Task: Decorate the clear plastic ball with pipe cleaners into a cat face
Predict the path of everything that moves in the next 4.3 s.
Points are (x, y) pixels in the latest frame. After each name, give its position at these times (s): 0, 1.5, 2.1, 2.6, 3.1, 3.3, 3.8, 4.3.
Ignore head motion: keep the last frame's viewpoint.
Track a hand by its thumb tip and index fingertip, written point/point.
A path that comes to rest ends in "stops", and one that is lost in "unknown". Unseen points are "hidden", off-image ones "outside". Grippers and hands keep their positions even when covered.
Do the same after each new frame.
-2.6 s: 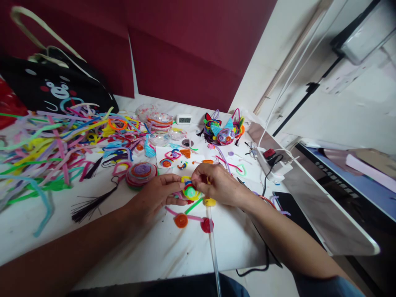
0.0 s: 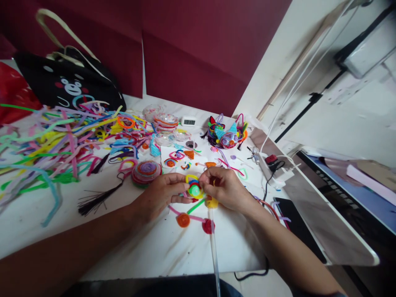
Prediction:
clear plastic ball with yellow and green pipe cleaner eyes: (194, 189) (197, 191) (190, 180) (188, 178) (186, 176) stops
short blue pipe cleaner piece: (194, 181) (197, 186) (220, 174) (237, 178) (244, 177) (242, 177) (252, 173) (262, 170)
orange-handled scissors: (264, 204) (264, 204) (264, 204) (264, 204) (264, 204) (263, 200) (258, 201) (289, 207)
left hand: (195, 186)/(193, 185) (194, 186)/(196, 184) (185, 175)/(187, 172) (225, 178)/(227, 172) (251, 182)/(247, 182) (246, 182)/(245, 180) (247, 182)/(243, 181) (264, 172)/(258, 174)
right hand: (203, 186)/(202, 187) (204, 186)/(199, 185) (226, 180)/(222, 169) (250, 188)/(246, 181) (268, 198)/(264, 196) (264, 212)/(259, 213) (268, 212)/(260, 205) (275, 208)/(275, 195)

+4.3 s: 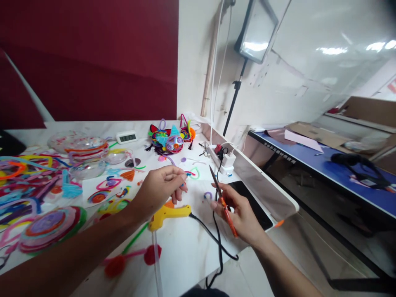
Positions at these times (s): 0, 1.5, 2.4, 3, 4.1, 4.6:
short blue pipe cleaner piece: (188, 174) (205, 171) (188, 183) (151, 199) (122, 196) hidden
orange-handled scissors: (222, 200) (215, 197) (206, 204) stops
left hand: (189, 176)/(186, 179) (207, 175)/(204, 175) (184, 187)/(183, 186) (147, 202)/(153, 201) (109, 232)/(107, 212) (111, 232)/(107, 208)
right hand: (213, 206)/(213, 192) (206, 194)/(216, 202) (195, 189)/(193, 185) (157, 201)/(155, 204) (129, 195)/(128, 196) (126, 197)/(127, 196)

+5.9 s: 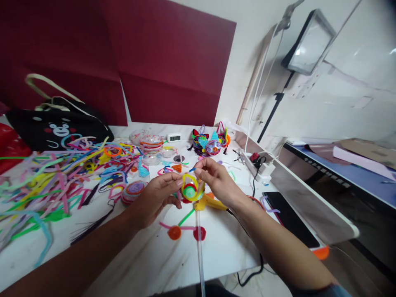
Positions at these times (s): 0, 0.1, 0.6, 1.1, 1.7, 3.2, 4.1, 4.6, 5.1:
clear plastic ball with yellow and green pipe cleaner eyes: (190, 189) (193, 185) (199, 185) (196, 184) (193, 183) (192, 181) (187, 175) (188, 172) (188, 178)
short blue pipe cleaner piece: (192, 170) (197, 169) (198, 177) (196, 177) (193, 177) (191, 175) (184, 167) (180, 165) (178, 172)
left hand: (186, 182)/(186, 183) (189, 180)/(188, 181) (197, 175)/(195, 180) (197, 179)/(191, 181) (193, 178)/(189, 180) (189, 178)/(187, 177) (181, 171)/(178, 168) (177, 168)/(180, 164) (176, 174)/(179, 171)
right hand: (195, 170)/(197, 172) (201, 169)/(201, 172) (205, 175)/(204, 179) (202, 177)/(198, 180) (206, 182)/(194, 179) (235, 185)/(218, 187) unknown

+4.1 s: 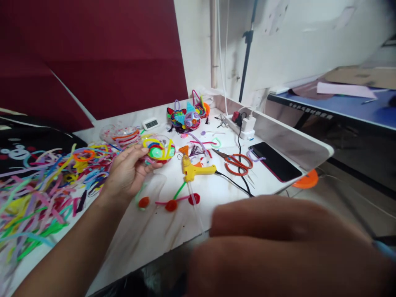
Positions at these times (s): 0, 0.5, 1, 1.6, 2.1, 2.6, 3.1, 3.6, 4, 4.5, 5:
clear plastic ball with yellow and green pipe cleaner eyes: (158, 152) (161, 150) (165, 157) (164, 158) (165, 159) (168, 158) (168, 158) (170, 159) (169, 163) (172, 163) (172, 161)
short blue pipe cleaner piece: (155, 146) (152, 145) (154, 153) (152, 154) (153, 155) (159, 153) (163, 154) (162, 154) (168, 158) (172, 160) (187, 149)
left hand: (153, 150)/(149, 149) (150, 150)/(151, 145) (153, 156)/(154, 152) (152, 155)/(154, 153) (152, 157)/(155, 152) (157, 157)/(157, 153) (160, 157)/(160, 156) (160, 157)/(158, 156) (167, 160)/(166, 159) (172, 163)/(169, 163) (163, 157)/(163, 158)

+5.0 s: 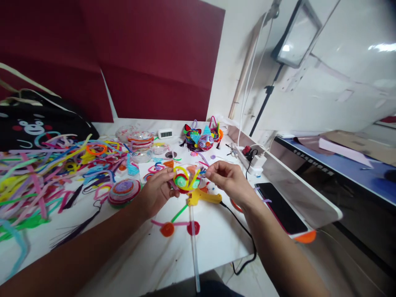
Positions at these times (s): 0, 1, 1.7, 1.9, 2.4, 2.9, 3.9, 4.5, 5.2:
clear plastic ball with yellow and green pipe cleaner eyes: (185, 181) (181, 180) (181, 180) (180, 180) (181, 180) (181, 180) (183, 184) (180, 185) (178, 185)
short blue pipe cleaner piece: (204, 173) (196, 173) (197, 173) (196, 172) (197, 173) (194, 173) (182, 181) (179, 182) (179, 181)
left hand: (177, 174)/(177, 175) (172, 173)/(179, 169) (172, 174)/(179, 166) (171, 173)/(178, 169) (171, 173)/(178, 167) (170, 174)/(176, 168) (178, 174)/(180, 166) (180, 182)/(175, 179) (179, 181)/(173, 180)
right hand: (205, 174)/(209, 176) (199, 177)/(201, 175) (195, 172)/(205, 174) (193, 172)/(204, 174) (196, 170)/(205, 177) (192, 171)/(203, 172) (183, 179)/(188, 156) (181, 182)/(184, 160) (183, 182)/(185, 160)

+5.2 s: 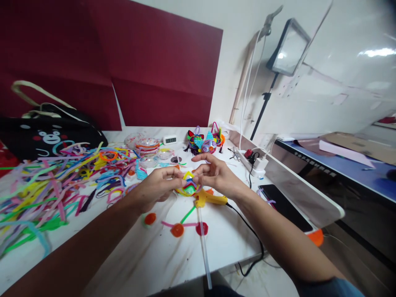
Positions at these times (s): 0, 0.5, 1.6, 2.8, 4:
short blue pipe cleaner piece: (189, 181) (190, 183) (190, 184) (188, 188) (202, 175)
right hand: (194, 182)/(194, 163) (198, 187)/(193, 166) (196, 184)/(194, 168) (194, 186)/(186, 186) (205, 173)/(198, 170)

